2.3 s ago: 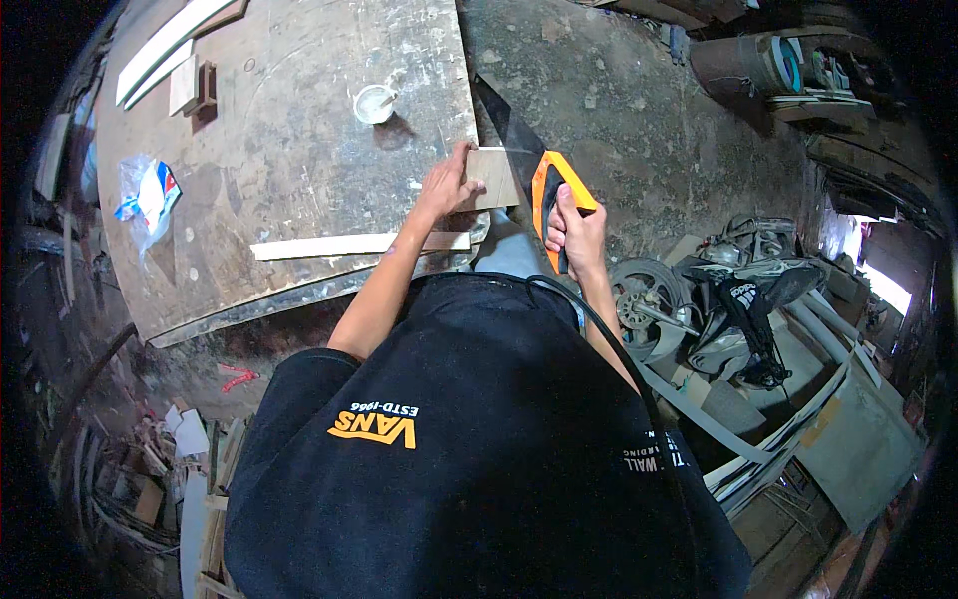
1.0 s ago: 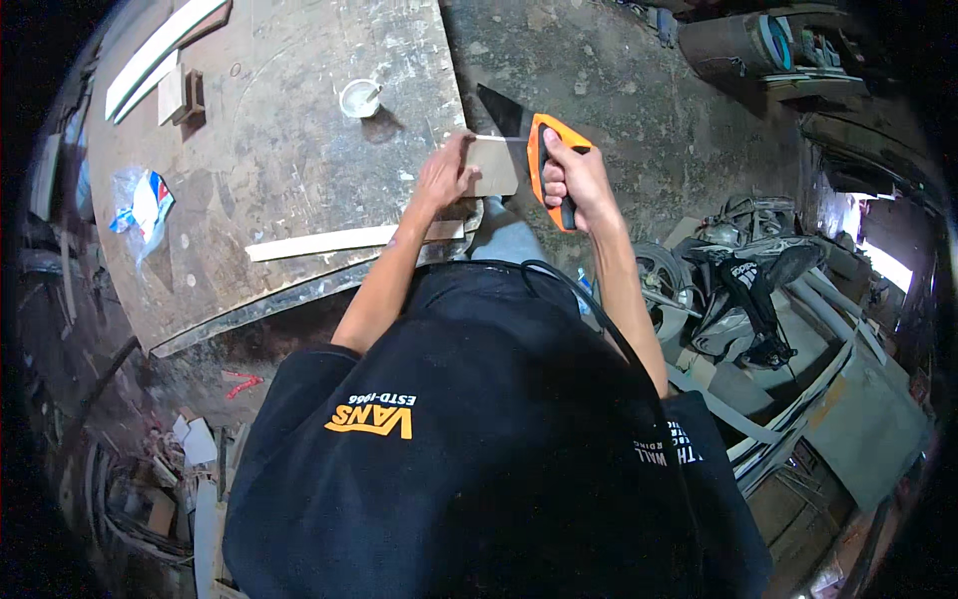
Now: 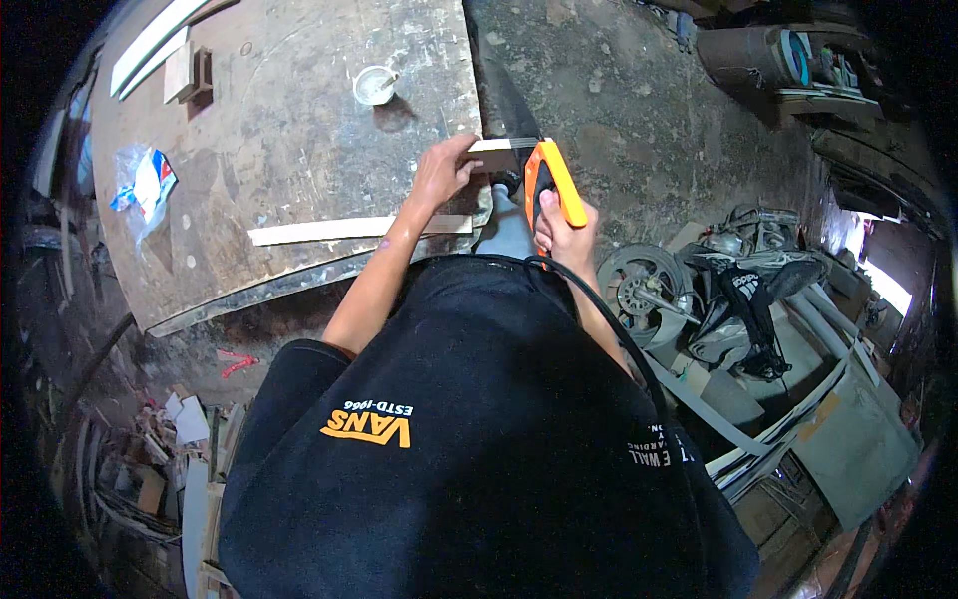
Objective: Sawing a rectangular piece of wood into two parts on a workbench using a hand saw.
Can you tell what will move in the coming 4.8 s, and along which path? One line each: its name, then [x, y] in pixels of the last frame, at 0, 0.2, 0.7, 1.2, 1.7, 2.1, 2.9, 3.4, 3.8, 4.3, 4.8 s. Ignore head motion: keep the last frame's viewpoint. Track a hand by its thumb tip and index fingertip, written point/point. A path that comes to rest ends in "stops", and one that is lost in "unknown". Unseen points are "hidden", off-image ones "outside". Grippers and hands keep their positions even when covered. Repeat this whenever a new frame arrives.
hand saw with orange handle: [533, 144] [532, 146] [534, 151] [532, 152] [522, 156] [517, 165] [502, 177] [510, 172] [507, 180] [507, 169] [509, 194]
left hand: [475, 162]/[474, 138] [478, 158]/[473, 135] [480, 158]/[474, 135] [482, 154]/[475, 134] [480, 153]/[477, 131] [476, 151]/[466, 129] [475, 133]/[470, 126] [491, 132]/[482, 131] [482, 133]/[473, 133] stops
right hand: [543, 192]/[547, 214] [542, 202]/[546, 222] [547, 208]/[550, 228] [543, 206]/[547, 225] [526, 179]/[533, 199] [517, 187]/[520, 207] [496, 201]/[500, 221] [506, 195]/[511, 219] [507, 207]/[513, 231] [500, 202]/[508, 226] [503, 221]/[510, 245]

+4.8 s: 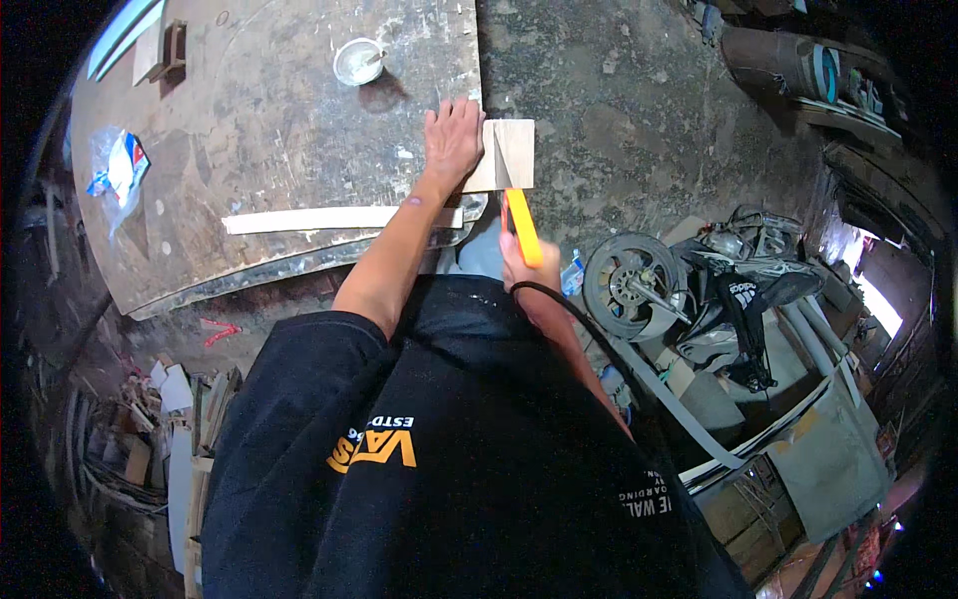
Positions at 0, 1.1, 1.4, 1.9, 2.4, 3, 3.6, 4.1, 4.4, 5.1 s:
hand saw with orange handle: [510, 193] [509, 157] [501, 160] [506, 174] [498, 155] [510, 173] [506, 178] [503, 155] [499, 179] [502, 172]
right hand: [500, 224]/[506, 250] [508, 182]/[515, 211] [498, 189]/[505, 211] [504, 206]/[508, 235] [493, 179]/[499, 204] [508, 193]/[510, 220] [500, 201]/[505, 232] [493, 185]/[499, 211] [490, 206]/[488, 228] [489, 194]/[493, 222]

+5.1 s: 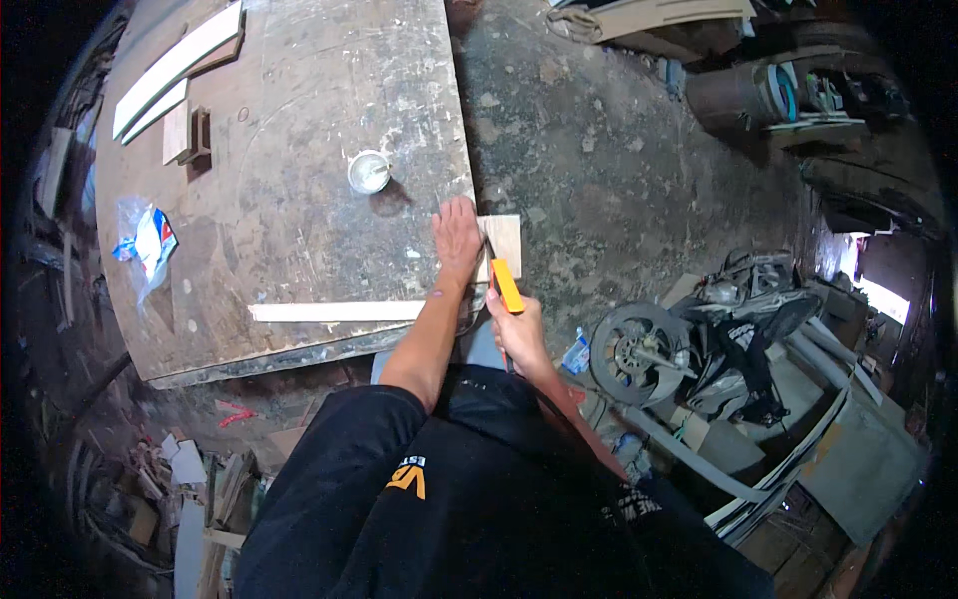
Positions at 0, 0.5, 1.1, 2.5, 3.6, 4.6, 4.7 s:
hand saw with orange handle: [497, 265] [498, 252] [499, 269] [513, 289] [507, 249] [503, 244] [506, 263]
rectangular wooden board: [485, 247] [488, 246] [488, 253] [500, 261] [499, 235] [499, 238] [491, 238]
left hand: [470, 214]/[468, 207] [473, 219]/[470, 212] [471, 219]/[469, 211] [485, 226]/[482, 214] [482, 197]/[479, 191] [478, 202]/[477, 197] [472, 198]/[471, 193]
right hand: [488, 286]/[493, 310] [488, 285]/[491, 308] [488, 293]/[491, 318] [513, 314]/[520, 339] [533, 272]/[521, 299] [525, 274]/[513, 300] [527, 285]/[518, 311]

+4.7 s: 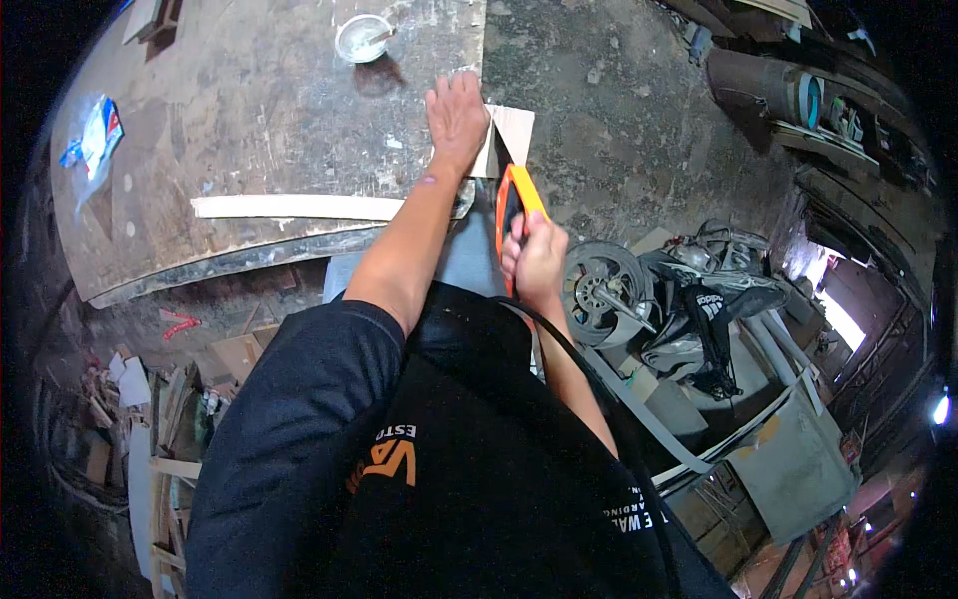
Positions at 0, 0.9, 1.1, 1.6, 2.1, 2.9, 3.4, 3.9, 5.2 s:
hand saw with orange handle: [512, 171] [504, 177] [502, 164] [502, 162] [506, 193] [503, 151] [505, 173] [506, 154] [659, 196]
left hand: [477, 95]/[476, 90] [480, 98]/[477, 97] [476, 92]/[471, 95] [477, 99]/[475, 92] [476, 91]/[470, 93] [477, 103]/[473, 95] [473, 102]/[471, 96] [479, 97]/[474, 98] [479, 126]/[484, 88]
right hand: [531, 200]/[515, 229] [525, 209]/[508, 233] [528, 197]/[510, 225] [521, 209]/[507, 235] [525, 226]/[508, 252] [518, 184]/[505, 212] [525, 202]/[512, 231] [515, 192]/[504, 217] [670, 263]/[627, 281]

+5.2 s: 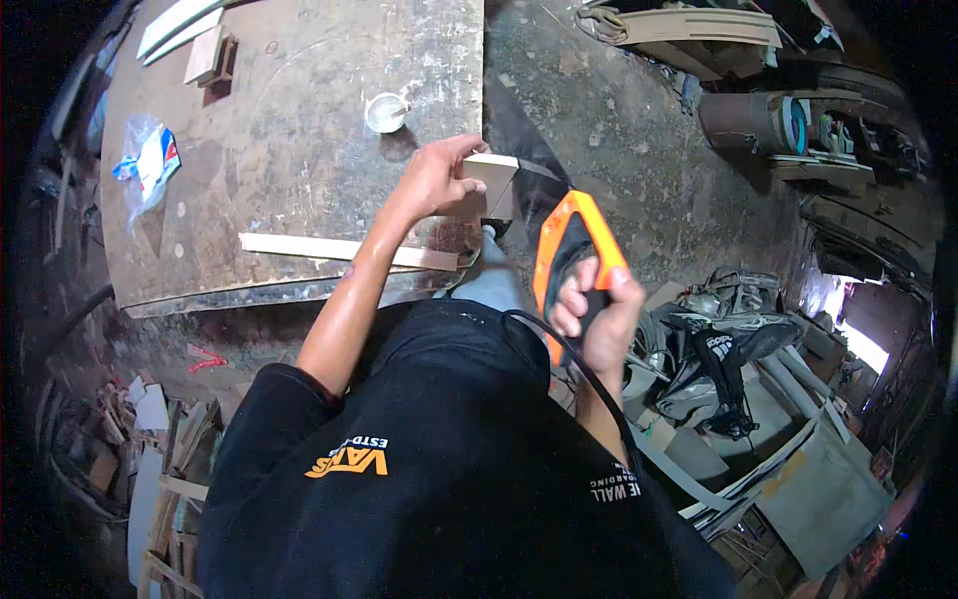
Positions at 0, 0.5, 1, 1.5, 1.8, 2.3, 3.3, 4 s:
hand saw with orange handle: [563, 195] [738, 116] [415, 18] outside outside stops
rectangular wooden board: [482, 183] [486, 216] [465, 193] [449, 143] [461, 117] [470, 125] [475, 127] [518, 95]
left hand: [471, 182]/[472, 151] [464, 224]/[463, 198] [441, 193]/[424, 192] [417, 162]/[407, 166] [435, 113]/[432, 126] [441, 117]/[450, 128] [479, 137]/[454, 141] [534, 87]/[506, 98]
right hand: [617, 263]/[585, 284] [688, 173]/[683, 194] [473, 75]/[482, 57] [408, 38]/[417, 47] [444, 40]/[467, 73] [461, 49]/[481, 86] [449, 66]/[473, 81] [461, 19]/[466, 50]

